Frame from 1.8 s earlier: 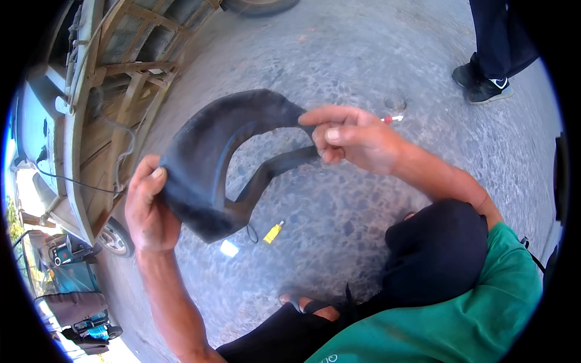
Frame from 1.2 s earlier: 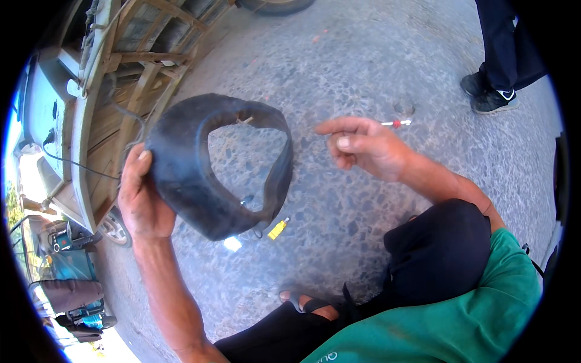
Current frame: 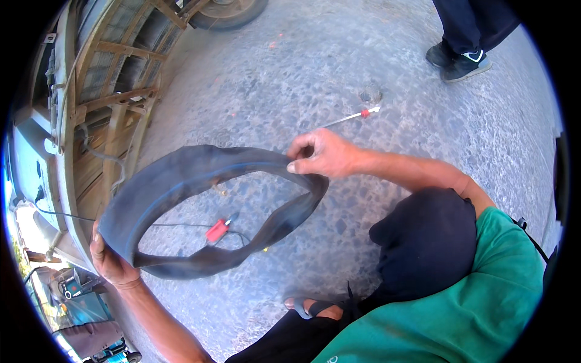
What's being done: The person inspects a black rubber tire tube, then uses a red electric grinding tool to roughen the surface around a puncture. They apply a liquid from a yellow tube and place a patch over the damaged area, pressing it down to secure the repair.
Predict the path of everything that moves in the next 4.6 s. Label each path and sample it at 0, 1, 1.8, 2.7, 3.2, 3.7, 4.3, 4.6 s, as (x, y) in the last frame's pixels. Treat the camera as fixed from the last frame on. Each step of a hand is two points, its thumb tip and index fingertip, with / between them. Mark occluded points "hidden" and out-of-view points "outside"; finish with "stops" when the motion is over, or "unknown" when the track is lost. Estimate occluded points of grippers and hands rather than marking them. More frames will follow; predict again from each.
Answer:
black rubber inner tube: (186, 181) (226, 151) (248, 166) (277, 179) (284, 193) (273, 198) (261, 194) (266, 190)
left hand: (97, 238)/(101, 223) (176, 236)/(172, 224) (199, 212)/(197, 205) (226, 228)/(234, 212) (239, 238)/(251, 220) (226, 232)/(230, 209) (216, 228)/(218, 215) (223, 237)/(225, 228)
right hand: (292, 168)/(291, 162) (307, 140)/(312, 133) (315, 164)/(312, 152) (312, 175)/(295, 114) (318, 178)/(298, 130) (308, 182)/(298, 152) (310, 166)/(301, 140) (305, 154)/(298, 135)

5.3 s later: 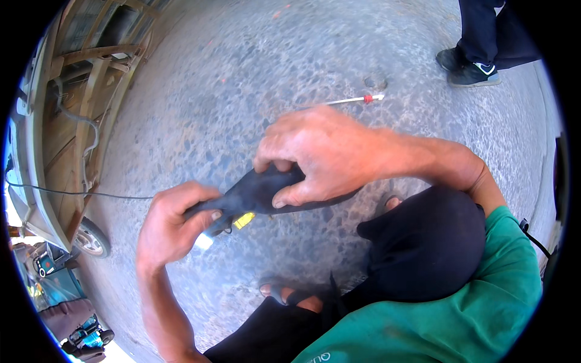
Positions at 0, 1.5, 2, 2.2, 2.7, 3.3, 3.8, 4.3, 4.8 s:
black rubber inner tube: (256, 193) (279, 175) (272, 178) (274, 174) (289, 152) (305, 134) (307, 130) (303, 139) (296, 131)
left hand: (212, 216)/(216, 200) (253, 158)/(254, 168) (238, 147)/(241, 161) (257, 128)/(249, 159) (280, 115)/(275, 137) (284, 118)/(291, 119) (290, 106)/(300, 111) (229, 152)/(235, 158) (204, 210)/(191, 195)
right hand: (291, 194)/(268, 162) (306, 188)/(289, 159) (303, 197)/(280, 170) (303, 192)/(280, 162) (316, 156)/(297, 142) (330, 140)/(316, 135) (334, 131)/(318, 117) (333, 130)/(316, 118) (324, 129)/(308, 113)

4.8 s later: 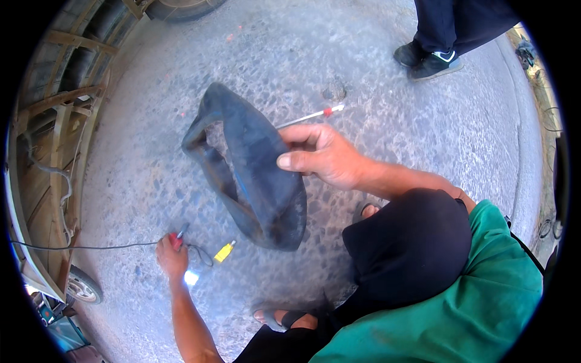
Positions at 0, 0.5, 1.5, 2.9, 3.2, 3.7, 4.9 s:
black rubber inner tube: (252, 168) (250, 166) (255, 170) (261, 159) (263, 168) (266, 170) (268, 188)
red electric grinding tool: (175, 241) (174, 241) (200, 221) (230, 174) (222, 155) (210, 147) (237, 137)
left hand: (183, 248)/(168, 235) (180, 241)/(170, 239) (215, 232)/(194, 201) (251, 170)/(228, 155) (247, 150)/(220, 142) (240, 141)/(213, 135) (263, 142)/(246, 145)
right hand: (280, 162)/(262, 146) (275, 169)/(257, 149) (289, 178)/(264, 156) (273, 177)/(271, 150) (273, 176)/(268, 163) (275, 177)/(264, 163) (279, 201)/(264, 193)

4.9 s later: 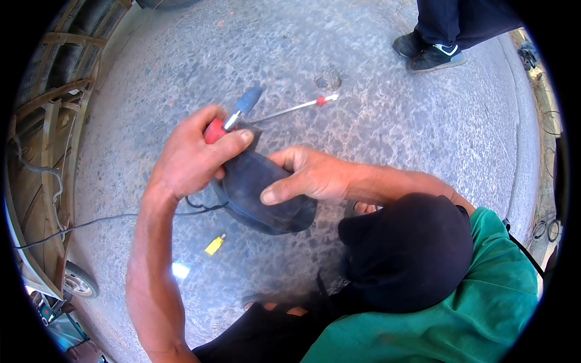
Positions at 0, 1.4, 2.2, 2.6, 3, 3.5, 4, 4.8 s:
black rubber inner tube: (254, 184) (254, 165) stops
red electric grinding tool: (219, 132) (195, 208) (191, 205) (191, 204) (193, 208) (192, 206) (197, 209) (200, 211)
left hand: (248, 135)/(232, 137) (213, 221)/(194, 179) (205, 217)/(184, 179) (203, 215)/(182, 177) (204, 220)/(183, 178) (204, 218)/(184, 177) (206, 218)/(190, 180) (206, 221)/(191, 182)
right hand: (265, 199)/(251, 189) (265, 175)/(248, 163) unknown

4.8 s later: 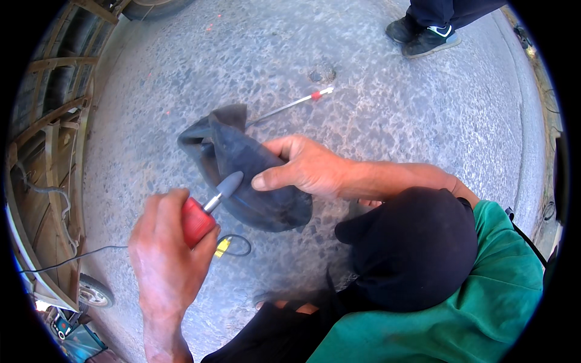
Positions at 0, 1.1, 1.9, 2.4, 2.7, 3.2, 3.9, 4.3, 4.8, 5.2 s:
black rubber inner tube: (246, 169) (244, 169) (245, 169) (242, 169) (240, 172) (239, 205) (236, 226) (244, 230) (244, 224) (248, 229)
red electric grinding tool: (197, 220) (199, 226) (202, 224) (194, 216) (161, 193) (187, 177) (211, 172) (218, 190) (218, 190) (226, 195)
left hand: (204, 228)/(185, 192) (206, 236)/(188, 199) (212, 233)/(191, 199) (203, 205)/(194, 185) (173, 177)/(165, 161) (202, 171)/(200, 146) (231, 182)/(219, 170) (233, 170)/(238, 170) (217, 160)/(231, 163) (230, 165)/(246, 169)
right hand: (257, 183)/(243, 170) (255, 184)/(241, 171) (255, 181)/(241, 168) (248, 173)/(235, 158) (250, 177)/(237, 166) (253, 220)/(235, 210) (256, 243)/(239, 233) (248, 232)/(237, 223) (251, 220)/(238, 210) (254, 235)/(239, 226)

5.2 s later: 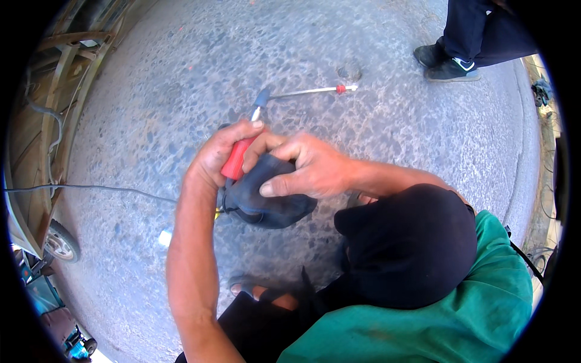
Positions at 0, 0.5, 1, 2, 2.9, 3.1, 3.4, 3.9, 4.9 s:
black rubber inner tube: (259, 191) (257, 185) (254, 184) (253, 184) (251, 182) (251, 182) (251, 182) (251, 182) hidden
red electric grinding tool: (241, 152) (206, 146) (190, 244) (202, 240) stops
left hand: (254, 122)/(267, 132) (221, 123)/(216, 129) (205, 255)/(183, 216) (213, 249)/(192, 211) stops
right hand: (269, 193)/(252, 182) (257, 196)/(240, 186) (254, 187)/(240, 177) (253, 195)/(236, 181) stops

